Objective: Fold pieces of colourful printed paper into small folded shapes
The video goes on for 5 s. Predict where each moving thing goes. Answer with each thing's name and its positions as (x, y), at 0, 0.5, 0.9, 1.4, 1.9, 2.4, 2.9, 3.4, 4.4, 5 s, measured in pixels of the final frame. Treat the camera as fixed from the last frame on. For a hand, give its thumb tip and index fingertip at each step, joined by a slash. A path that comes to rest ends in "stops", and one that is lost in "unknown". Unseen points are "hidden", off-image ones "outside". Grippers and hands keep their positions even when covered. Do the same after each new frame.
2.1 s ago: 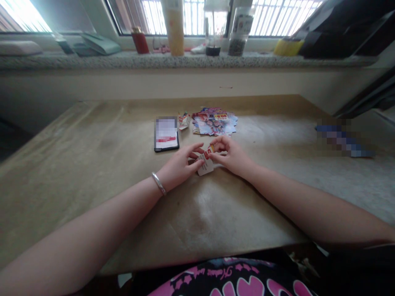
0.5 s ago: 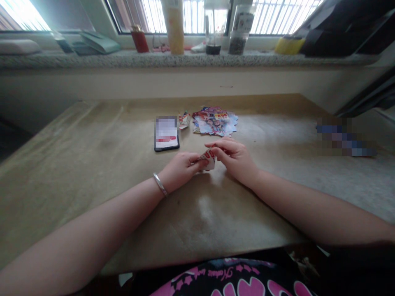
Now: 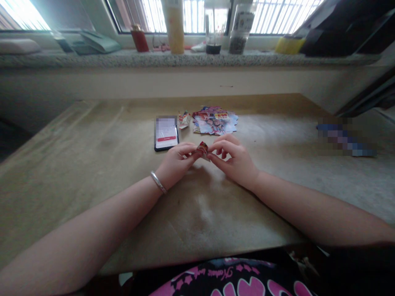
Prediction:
folded red and white printed paper: (203, 151) (203, 151) (204, 151) (205, 156) (205, 159) (210, 151) (208, 156) (209, 161) (207, 156) (203, 155)
left hand: (205, 154)/(205, 156) (206, 156)/(208, 155) (205, 157)/(208, 156) (207, 156)/(205, 150) (206, 153)/(204, 150) (203, 154)/(203, 151) (200, 155)/(203, 154) (201, 157)/(203, 155) (206, 156)/(200, 140) (199, 154)/(204, 146)
right hand: (209, 156)/(208, 154) (211, 155)/(208, 153) (210, 152)/(207, 153) (210, 156)/(209, 157) (210, 154)/(209, 155) (216, 150)/(215, 152) (213, 154)/(214, 157) (212, 156)/(212, 157) (210, 151)/(210, 151) (207, 156)/(206, 147)

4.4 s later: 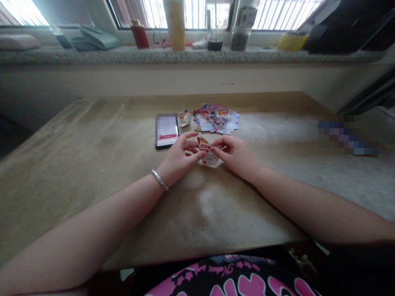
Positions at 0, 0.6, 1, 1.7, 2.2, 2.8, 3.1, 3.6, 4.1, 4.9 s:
left hand: (207, 153)/(202, 137) (200, 151)/(205, 144) (201, 157)/(203, 149) (199, 161)/(202, 159) (193, 167)/(206, 164) (188, 161)/(198, 159) (193, 157)/(196, 159) (198, 156)/(196, 154) (198, 156)/(200, 144) (198, 153)/(199, 153)
right hand: (211, 149)/(211, 149) (208, 153)/(207, 144) (207, 155)/(207, 150) (206, 161)/(206, 147) (212, 153)/(210, 149) (211, 153)/(210, 148) stops

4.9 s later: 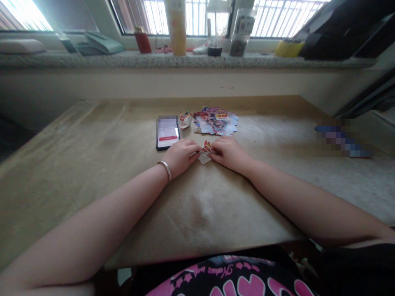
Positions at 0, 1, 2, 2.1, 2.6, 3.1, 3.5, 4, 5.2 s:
left hand: (199, 154)/(200, 154) (199, 156)/(205, 156) (191, 157)/(197, 160) (191, 158)/(197, 160) (197, 162)/(205, 164) (196, 154)/(196, 153) (197, 156)/(198, 153) (199, 161)/(201, 155) (199, 157)/(203, 158)
right hand: (209, 155)/(212, 155) (214, 153)/(206, 155) (220, 154)/(214, 158) (221, 154)/(215, 158) (212, 159)/(211, 152) (212, 159)/(209, 151) (212, 160)/(206, 152) (211, 160)/(207, 152) (218, 157)/(214, 157)

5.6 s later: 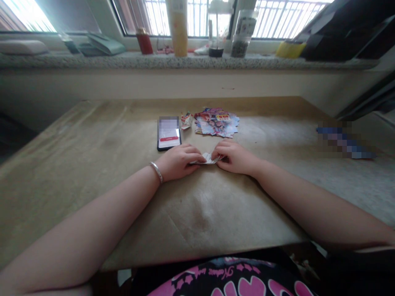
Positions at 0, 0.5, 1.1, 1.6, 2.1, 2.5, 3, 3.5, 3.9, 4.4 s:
left hand: (199, 165)/(205, 164) (196, 158)/(201, 162) (198, 163)/(207, 163) (196, 159)/(202, 158) (199, 158)/(198, 152) (200, 157)/(202, 149) (202, 158)/(202, 148) (202, 158)/(200, 154) (202, 157)/(201, 155) (203, 154)/(200, 156)
right hand: (220, 162)/(213, 162) (217, 160)/(212, 161) (215, 156)/(212, 153) (212, 159)/(213, 149) (211, 160)/(211, 150) (210, 160)/(214, 156) (211, 155)/(217, 157) (208, 158)/(215, 156) (208, 156)/(216, 156) (207, 155)/(210, 156)

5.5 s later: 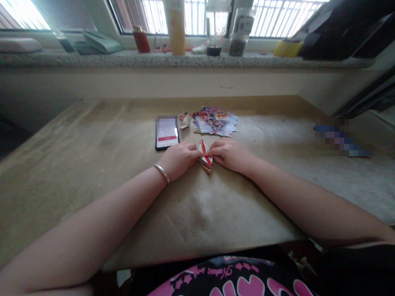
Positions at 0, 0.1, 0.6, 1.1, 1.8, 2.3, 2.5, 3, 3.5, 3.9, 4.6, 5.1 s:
left hand: (200, 157)/(203, 157) (199, 157)/(203, 157) (198, 158)/(201, 160) (193, 159)/(197, 161) (199, 161)/(200, 160) (200, 161)/(203, 159) (198, 163)/(205, 159) (199, 161)/(206, 159) (199, 159)/(197, 160) stops
right hand: (213, 156)/(205, 157) (213, 156)/(205, 158) (213, 158)/(204, 159) (218, 157)/(212, 159) (206, 171)/(212, 151) (212, 166)/(208, 151) (217, 159)/(208, 152) (219, 155)/(213, 155) (211, 161)/(207, 160) (208, 160)/(208, 160) (207, 158)/(207, 157) (207, 161)/(207, 162)

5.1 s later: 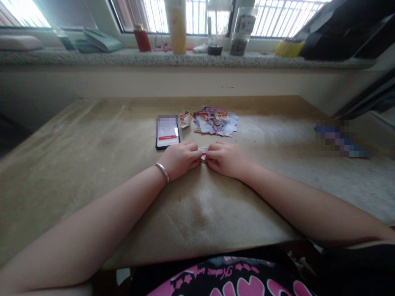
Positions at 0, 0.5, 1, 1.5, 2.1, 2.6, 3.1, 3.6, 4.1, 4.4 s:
left hand: (200, 159)/(197, 158) (201, 161)/(198, 162) (202, 162)/(204, 160) (199, 164)/(210, 160) (203, 162)/(205, 162) stops
right hand: (207, 160)/(208, 161) (211, 159)/(211, 163) (211, 160)/(211, 161) (212, 160)/(215, 159) (213, 161)/(210, 162) (215, 161)/(211, 164) (214, 160)/(211, 160) (212, 161)/(211, 163) (209, 160)/(211, 162) (208, 159)/(212, 160)

